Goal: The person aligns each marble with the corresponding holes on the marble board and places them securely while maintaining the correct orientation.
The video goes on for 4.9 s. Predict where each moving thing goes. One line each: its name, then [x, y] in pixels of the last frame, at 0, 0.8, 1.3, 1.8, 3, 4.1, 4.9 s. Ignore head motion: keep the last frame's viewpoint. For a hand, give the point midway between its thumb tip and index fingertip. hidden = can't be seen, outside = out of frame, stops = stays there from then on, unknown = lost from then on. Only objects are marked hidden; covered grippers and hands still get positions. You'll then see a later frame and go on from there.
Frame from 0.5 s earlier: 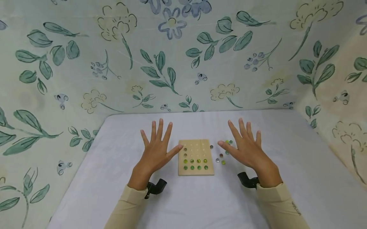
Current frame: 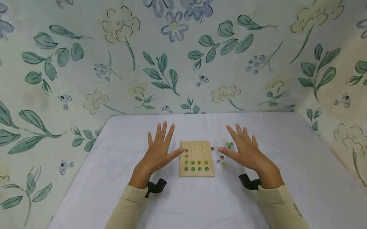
left hand: [181, 137] [183, 147] [185, 155] [186, 160] [187, 162] stops
right hand: [227, 137] [224, 149] [226, 156] [226, 160] [222, 164] stops

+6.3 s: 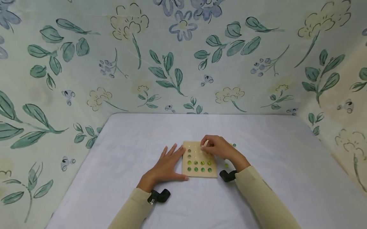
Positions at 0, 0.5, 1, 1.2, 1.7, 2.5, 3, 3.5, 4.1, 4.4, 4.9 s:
clear gray marble: [201, 147] [195, 144] [191, 142] stops
right hand: [205, 148] [198, 145] [194, 142] [193, 143] [192, 144] [192, 145] [192, 145] [192, 144] [202, 144] [208, 144] [219, 147]

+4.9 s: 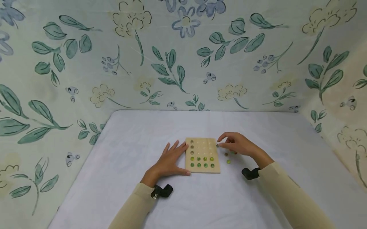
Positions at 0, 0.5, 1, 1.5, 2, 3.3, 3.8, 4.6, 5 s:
green marble: hidden [231, 152] [231, 152] [231, 152] [233, 153] [232, 154] [232, 153] [225, 149] [220, 148]
right hand: [221, 144] [230, 147] [236, 151] [236, 154] [237, 155] [235, 155] [235, 154] [228, 150] [223, 150]

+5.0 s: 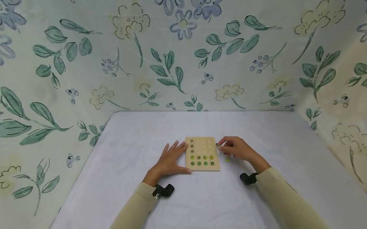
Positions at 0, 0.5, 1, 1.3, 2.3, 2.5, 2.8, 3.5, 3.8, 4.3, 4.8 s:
green marble: [218, 146] [211, 146] [206, 148] [203, 148] [198, 148] stops
right hand: [222, 148] [215, 148] [209, 149] [207, 150] [201, 150] stops

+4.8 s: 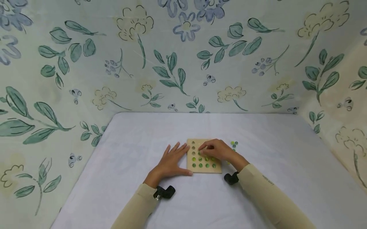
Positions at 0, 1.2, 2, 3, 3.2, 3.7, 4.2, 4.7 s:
right hand: [202, 152] [218, 147] [232, 147] [238, 150] [238, 151] [236, 150] stops

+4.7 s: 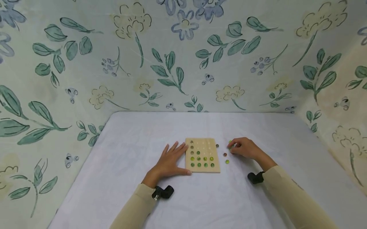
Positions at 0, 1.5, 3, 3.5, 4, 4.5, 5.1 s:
green marble: [229, 149] [226, 147] [210, 148] [206, 150] [203, 152] stops
right hand: [233, 150] [229, 148] [214, 150] [209, 151] [206, 152] stops

